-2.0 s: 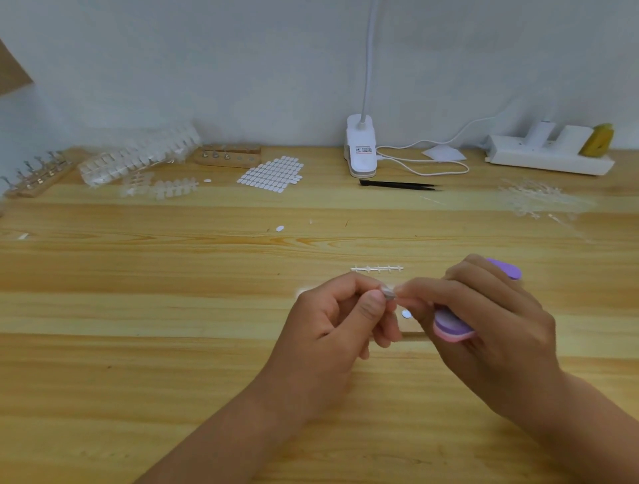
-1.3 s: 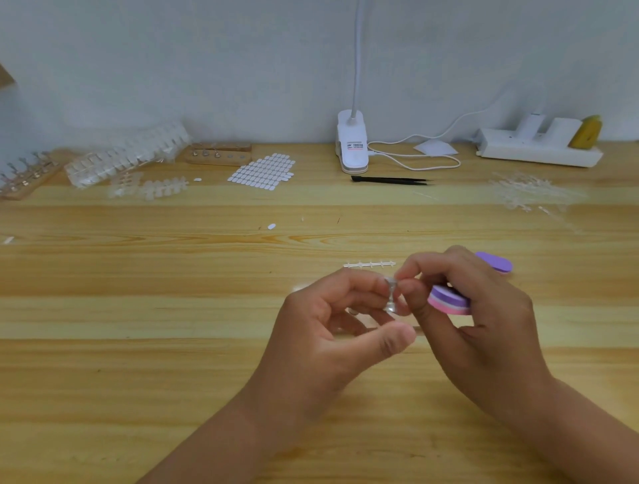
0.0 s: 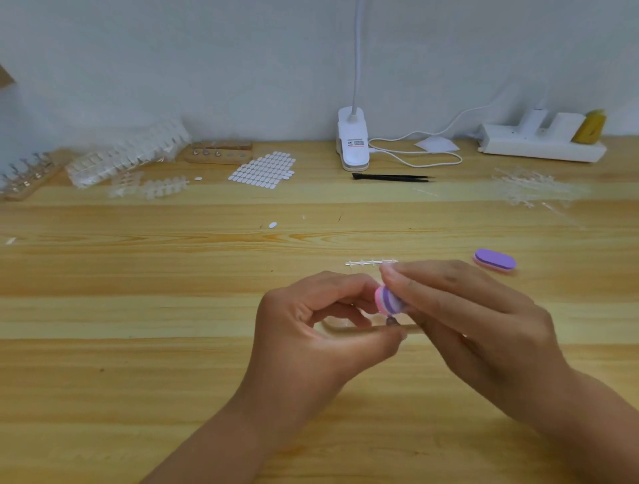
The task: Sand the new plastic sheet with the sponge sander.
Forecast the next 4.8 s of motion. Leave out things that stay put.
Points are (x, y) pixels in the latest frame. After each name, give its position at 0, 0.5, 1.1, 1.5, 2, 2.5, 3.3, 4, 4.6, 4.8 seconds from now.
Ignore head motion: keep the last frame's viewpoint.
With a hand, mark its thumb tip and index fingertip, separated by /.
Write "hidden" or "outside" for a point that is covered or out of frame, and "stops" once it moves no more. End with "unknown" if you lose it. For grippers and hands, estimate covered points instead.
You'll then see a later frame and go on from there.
pink and purple sponge sander: (390, 300) (396, 288) (402, 281) (392, 300) (391, 300) (403, 294) (420, 270) (409, 291) (412, 274) (414, 272)
silver nail stand with clear tip: (391, 318) (380, 303) (385, 308) (394, 319) (397, 322) (397, 321) (397, 312) (397, 318) (393, 309) (386, 294)
left hand: (402, 330)/(401, 288) (396, 321)/(385, 289) (403, 333)/(394, 293) (412, 336)/(407, 295) (418, 343)/(410, 294) (415, 344)/(412, 298) (419, 349)/(407, 300) (416, 345)/(411, 298) (410, 339)/(403, 301) (399, 320)/(397, 280)
right hand: (407, 295)/(394, 261) (407, 288)/(395, 254) (420, 284)/(407, 264) (420, 292)/(400, 276) (423, 289)/(401, 276) (428, 284)/(410, 270) (434, 273)/(425, 256) (430, 281)/(416, 269) (425, 278)/(419, 260) (425, 274)/(429, 249)

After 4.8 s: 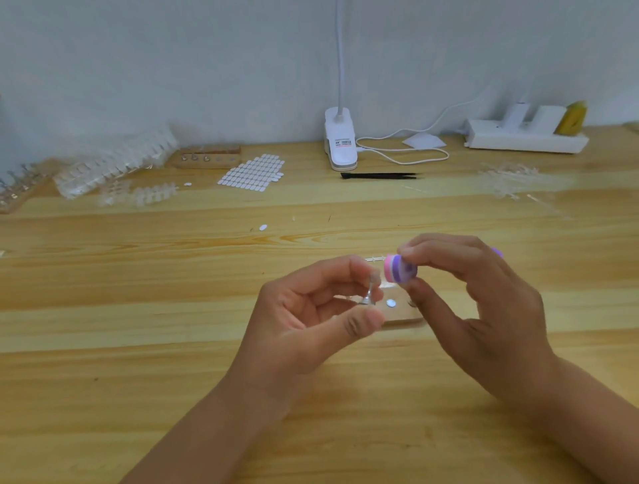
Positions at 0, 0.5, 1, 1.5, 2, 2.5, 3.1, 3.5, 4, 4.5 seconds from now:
pink and purple sponge sander: (399, 268) (397, 273) (398, 270) (398, 288) (394, 303) (412, 264) (394, 284) (382, 308) (426, 299) (453, 272)
silver nail stand with clear tip: (370, 291) (376, 290) (373, 286) (377, 291) (374, 280) (366, 284) (370, 286) (375, 292) (382, 299) (403, 282)
left hand: (384, 316)/(381, 277) (386, 311)/(379, 270) (383, 311)/(379, 273) (384, 298)/(395, 277) (368, 279)/(392, 266) (361, 284)/(381, 275) (380, 307)/(378, 296) (382, 309)/(390, 308) (386, 305)/(386, 302) (364, 314)/(358, 278)
right hand: (410, 269)/(412, 245) (399, 289)/(396, 256) (410, 272)/(406, 251) (410, 279)/(407, 258) (404, 284)/(406, 262) (417, 266)/(422, 242) (407, 279)/(409, 250) (404, 288)/(385, 271) (401, 314)/(390, 294) (403, 295)/(399, 279)

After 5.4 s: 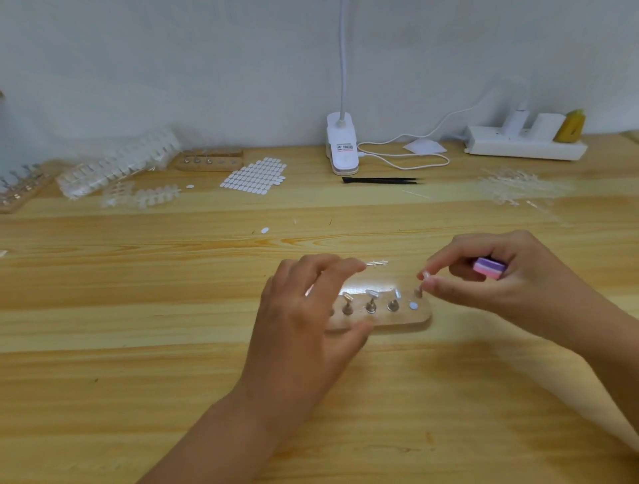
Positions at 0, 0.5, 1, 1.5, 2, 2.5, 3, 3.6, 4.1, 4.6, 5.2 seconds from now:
pink and purple sponge sander: (488, 267) (451, 271) (392, 290) (397, 276) (393, 291) (399, 283) (400, 272) (418, 251) (392, 285) (390, 295) (388, 296)
small metal nail stand: (420, 288) (391, 324) (378, 306) (380, 306) (384, 314) (381, 306) (380, 303) (371, 290) (370, 288) (372, 291) hidden
clear plastic nail tip: (426, 276) (389, 307) (385, 299) (381, 290) (381, 290) (381, 289) (381, 289) (376, 285) (372, 284) (373, 287) hidden
left hand: (368, 317)/(363, 265) (402, 339)/(395, 298) (394, 324)/(390, 276) (400, 327)/(391, 280) (405, 331)/(398, 287) (404, 326)/(396, 285) (397, 326)/(390, 285) (363, 294)/(382, 277) (374, 296)/(380, 292) (374, 303)/(384, 298) (377, 301)/(388, 307)
right hand: (429, 284)/(422, 281) (419, 300)/(396, 264) (397, 303)/(388, 269) (406, 281)/(412, 253) (408, 286)/(411, 264) (409, 283)/(418, 258) (407, 278)/(413, 258) (415, 264)/(426, 242) (403, 281)/(403, 260) (402, 286)/(392, 276) (405, 284)/(399, 269)

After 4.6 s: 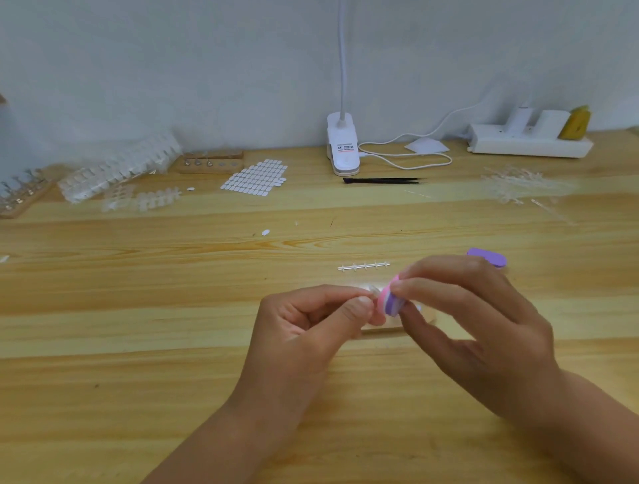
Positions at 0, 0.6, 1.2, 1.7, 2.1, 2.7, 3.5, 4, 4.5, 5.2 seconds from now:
pink and purple sponge sander: (391, 298) (390, 299) (388, 301) (391, 301) (388, 311) (389, 312) (386, 302) (480, 296) (459, 325) (445, 316)
small metal nail stand: (372, 294) hidden hidden hidden hidden hidden hidden (376, 304) (396, 334) (390, 332)
clear plastic nail tip: (374, 290) hidden hidden (375, 290) (378, 292) (380, 295) (425, 366) (425, 366) (404, 333) (394, 331)
left hand: (375, 306)/(385, 301) (378, 305)/(390, 311) (377, 305)/(390, 317) (363, 294)/(385, 323) (374, 299)/(391, 331) (372, 298)/(388, 333) (375, 292)/(390, 298) (377, 306)/(387, 307) (394, 342)/(400, 337) (385, 327)/(402, 323)
right hand: (404, 288)/(394, 279) (406, 287)/(400, 271) (411, 291)/(400, 272) (410, 290)/(399, 273) (407, 299)/(388, 282) (412, 303)/(395, 282) (415, 288)/(390, 265) (475, 292)/(469, 298) (405, 339)/(414, 350) (396, 331)/(402, 350)

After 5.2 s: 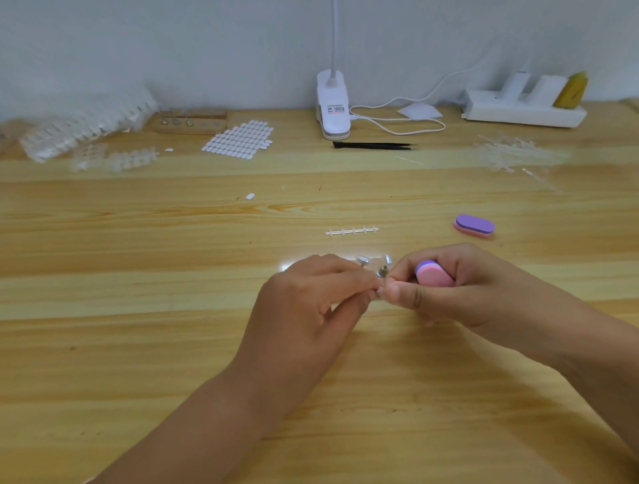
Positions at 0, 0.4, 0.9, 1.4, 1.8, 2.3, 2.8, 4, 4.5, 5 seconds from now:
pink and purple sponge sander: (433, 275) (432, 277) (428, 281) (449, 293) (460, 287) (465, 294) (401, 270) (419, 243) (407, 260) (425, 246)
small metal nail stand: (377, 292) (379, 293) (377, 293) (380, 280) (389, 288) (391, 289) (380, 291) (386, 263) (382, 264) (379, 258)
clear plastic nail tip: (381, 290) (383, 291) (380, 286) (381, 275) (390, 273) (392, 272) (379, 274) (391, 248) (391, 255) (388, 249)
left hand: (373, 287)/(390, 283) (372, 282)/(384, 280) (377, 293)/(388, 291) (386, 290)/(387, 284) (398, 304)/(401, 255) (405, 301)/(403, 253) (392, 309)/(388, 271) (408, 280)/(400, 253) (397, 269)/(400, 255) (385, 262)/(398, 249)
right hand: (383, 291)/(389, 310) (386, 290)/(396, 317) (389, 277)/(380, 293) (386, 278)/(386, 272) (397, 278)/(395, 273) (389, 280)/(397, 276) (408, 276)/(395, 238) (433, 248)/(429, 225) (416, 258)/(421, 232) (422, 253)/(441, 228)

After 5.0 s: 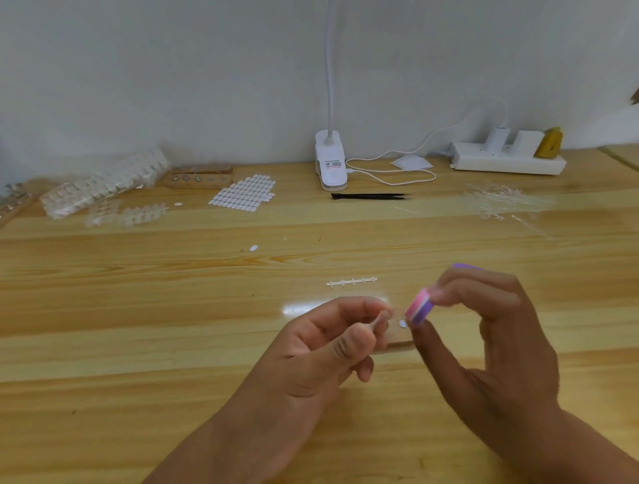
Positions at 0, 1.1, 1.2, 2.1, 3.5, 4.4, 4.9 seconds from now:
pink and purple sponge sander: (419, 307) (416, 288) (402, 311) (384, 330) (416, 294) (419, 294) (398, 400)
small metal nail stand: (375, 321) (386, 341) (383, 343) (380, 350) (379, 335) (379, 325) (342, 301)
clear plastic nail tip: (383, 314) (387, 327) (382, 328) hidden (381, 320) (362, 399) (349, 398)
left hand: (380, 330)/(393, 310) (397, 370)/(391, 327) (399, 375)/(386, 325) (399, 371)/(384, 320) (393, 359)/(389, 314) (378, 336)/(386, 307) (345, 307)/(353, 299)
right hand: (417, 313)/(432, 292) (427, 293)/(426, 266) (419, 307)/(408, 280) (404, 320)/(388, 304) (428, 299)/(417, 276) (420, 302)/(423, 281) (361, 403)/(360, 395)

